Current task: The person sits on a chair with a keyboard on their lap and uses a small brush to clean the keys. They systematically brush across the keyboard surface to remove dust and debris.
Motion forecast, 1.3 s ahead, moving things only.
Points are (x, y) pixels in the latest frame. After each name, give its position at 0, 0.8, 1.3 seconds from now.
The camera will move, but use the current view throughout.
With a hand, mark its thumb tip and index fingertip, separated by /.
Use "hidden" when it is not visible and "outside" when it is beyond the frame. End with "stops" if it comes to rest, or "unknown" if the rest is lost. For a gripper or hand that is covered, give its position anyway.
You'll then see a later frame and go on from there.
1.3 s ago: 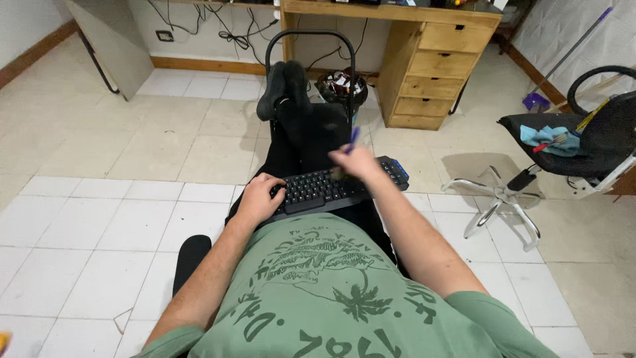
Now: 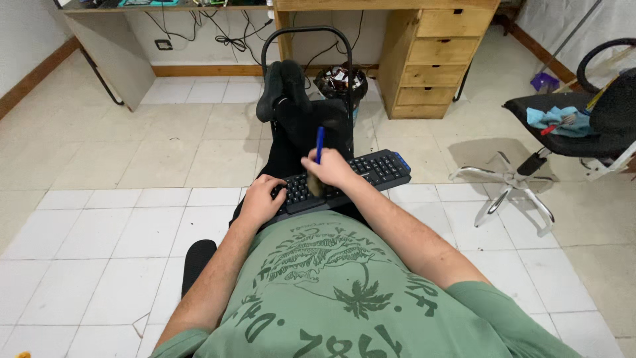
small brush with blue handle: (318, 162) (303, 168) (300, 170)
right hand: (302, 163)/(307, 166) (286, 172)/(291, 173) (285, 181)/(291, 180)

